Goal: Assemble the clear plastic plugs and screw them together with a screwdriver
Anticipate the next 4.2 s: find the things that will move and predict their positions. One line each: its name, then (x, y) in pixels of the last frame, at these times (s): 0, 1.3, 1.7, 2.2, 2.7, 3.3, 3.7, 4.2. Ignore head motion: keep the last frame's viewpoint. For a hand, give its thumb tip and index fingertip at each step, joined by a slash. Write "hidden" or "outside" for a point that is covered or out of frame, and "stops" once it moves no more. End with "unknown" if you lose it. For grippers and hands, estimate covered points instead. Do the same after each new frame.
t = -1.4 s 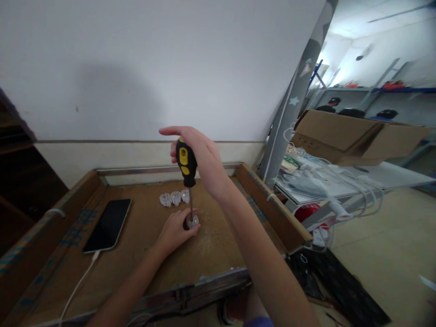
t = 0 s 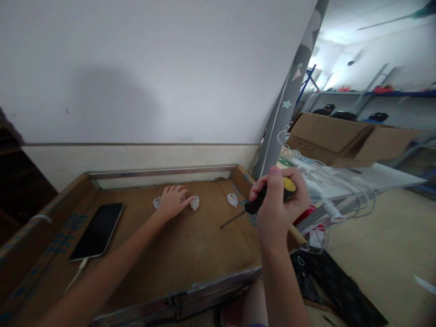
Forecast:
black and yellow screwdriver: (258, 205) (267, 206) (263, 209) (275, 208) (281, 205) (270, 215) (271, 214) (259, 217)
black smartphone: (98, 231) (98, 231) (108, 226) (106, 227) (104, 229) (100, 230) stops
clear plastic plug: (232, 200) (232, 200) (232, 200) (232, 200) (232, 200) (232, 200) (224, 207) (211, 218)
left hand: (194, 198)/(191, 193) (132, 207)/(121, 197) (122, 212)/(100, 198) unknown
right hand: (273, 165)/(271, 184) (286, 169)/(281, 187) (263, 178)/(261, 195) (296, 173)/(288, 190) (311, 170)/(299, 187) (278, 189)/(278, 199) (286, 198)/(283, 205) (256, 195)/(258, 204)

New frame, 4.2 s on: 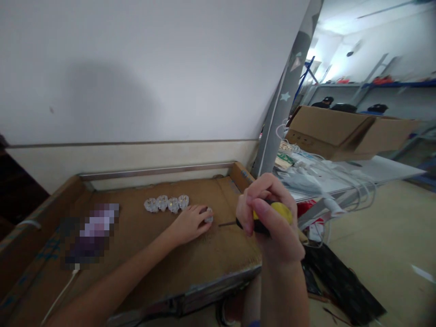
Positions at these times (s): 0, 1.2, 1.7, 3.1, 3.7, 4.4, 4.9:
black and yellow screwdriver: (252, 221) (222, 263) (200, 241) (179, 196) (176, 186) (171, 198) (178, 186)
clear plastic plug: (208, 217) (172, 256) (172, 254) (172, 246) (169, 240) stops
left hand: (209, 224)/(214, 216) (182, 253)/(183, 231) (182, 253)/(183, 232) (187, 243)/(187, 227) (183, 236)/(183, 218) stops
right hand: (249, 197)/(252, 206) (277, 205)/(274, 238) (222, 177)/(222, 202) (173, 188)/(159, 168) (175, 173)/(162, 158) (155, 181)/(161, 148) (175, 158)/(170, 118)

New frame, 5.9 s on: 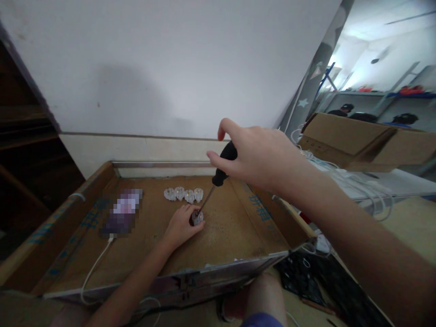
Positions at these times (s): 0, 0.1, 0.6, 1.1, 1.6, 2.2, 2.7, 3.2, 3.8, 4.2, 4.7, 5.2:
black and yellow screwdriver: (220, 174) (217, 175) (215, 178) (212, 176) (216, 173) (215, 172) (215, 173) (219, 168) (260, 177) (241, 225) (248, 219) (248, 219)
left hand: (202, 222)/(200, 213) (202, 221)/(199, 213) (201, 220)/(199, 207) (201, 220)/(199, 207) (200, 221)/(199, 208) (200, 220)/(199, 208) (201, 220)/(199, 207) (199, 215)/(198, 204) (185, 207)/(185, 198) (183, 209)/(185, 201) (190, 228)/(191, 204) (196, 230)/(197, 206)
right hand: (213, 153)/(217, 143) (211, 159)/(210, 143) (229, 174)/(213, 168) (209, 164)/(203, 158) (217, 176)/(204, 154) (215, 174)/(204, 149) (215, 165)/(206, 147) (222, 157)/(208, 139) (265, 175)/(275, 169) (246, 233)/(249, 232) (197, 221)/(198, 208) (196, 218)/(197, 212)

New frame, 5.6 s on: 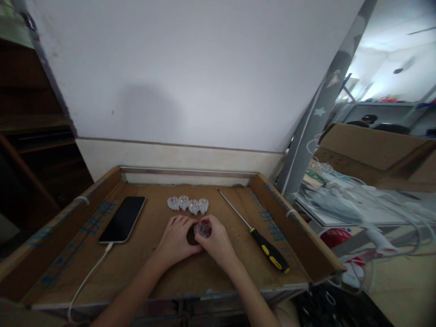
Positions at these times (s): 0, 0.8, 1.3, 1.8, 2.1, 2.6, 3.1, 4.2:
clear plastic plug cover: hidden (207, 218) (204, 211) (206, 211) (216, 211) (212, 215) (209, 217) (201, 215)
left hand: (200, 244)/(199, 226) (199, 220)/(203, 216) (197, 213)/(198, 210) (197, 211)/(198, 211) (188, 212)/(190, 211) (187, 217)/(189, 215) (185, 218)/(187, 217) (194, 213)/(197, 212)
right hand: (200, 232)/(200, 222) (206, 220)/(205, 219) (204, 211)/(202, 210) (204, 210)/(204, 200) (223, 207)/(220, 204) (214, 211)/(214, 210) (209, 214)/(208, 210) (202, 212)/(201, 208)

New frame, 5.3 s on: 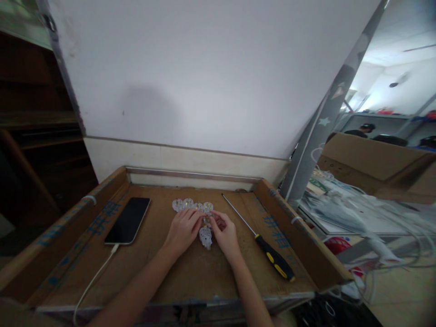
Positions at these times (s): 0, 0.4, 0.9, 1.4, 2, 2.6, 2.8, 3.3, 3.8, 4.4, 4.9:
clear plastic plug cover: (208, 220) (207, 220) (221, 216) (215, 215) (207, 221) (218, 212) (219, 211) (218, 212) (218, 210) (216, 212) (210, 218)
left hand: (201, 217)/(205, 217) (202, 218)/(206, 214) (198, 227)/(202, 225) (198, 217)/(200, 215) (201, 219)/(202, 218) (204, 228)/(206, 227) (204, 234)/(205, 236) (204, 226)/(207, 227) (207, 228)/(207, 225) (202, 216)/(204, 212) (205, 218)/(205, 217)
right hand: (210, 217)/(209, 212) (208, 218)/(207, 213) (223, 211)/(220, 210) (215, 213)/(217, 207) (209, 218)/(211, 211) (219, 212)/(222, 206) (220, 211)/(223, 206) (219, 212)/(222, 207) (219, 213)/(221, 209) (218, 213)/(219, 207) (210, 217)/(210, 211)

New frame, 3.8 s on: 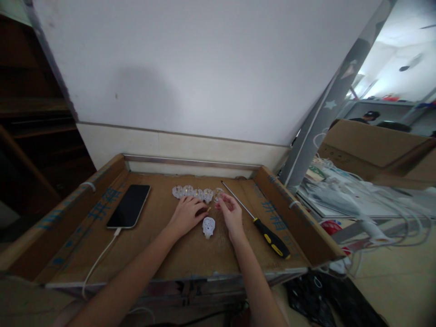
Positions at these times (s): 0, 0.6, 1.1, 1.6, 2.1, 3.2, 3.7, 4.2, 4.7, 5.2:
clear plastic plug cover: (218, 195) (215, 198) (210, 202) (209, 203) (208, 203) (212, 199) (216, 202) (215, 202) stops
left hand: (207, 213)/(207, 210) (202, 201)/(204, 197) (205, 203)/(205, 202) (203, 202)/(204, 200) (204, 203)/(205, 202) (203, 201)/(205, 192) (148, 196)/(136, 182) (189, 199)/(190, 184) (208, 201)/(209, 194) (209, 202)/(210, 196)
right hand: (219, 198)/(221, 195) (218, 198)/(219, 192) (210, 202)/(210, 196) (209, 202)/(209, 196) (210, 202)/(210, 196) (214, 200)/(213, 194) (218, 199)/(216, 192) (217, 201)/(214, 195) stops

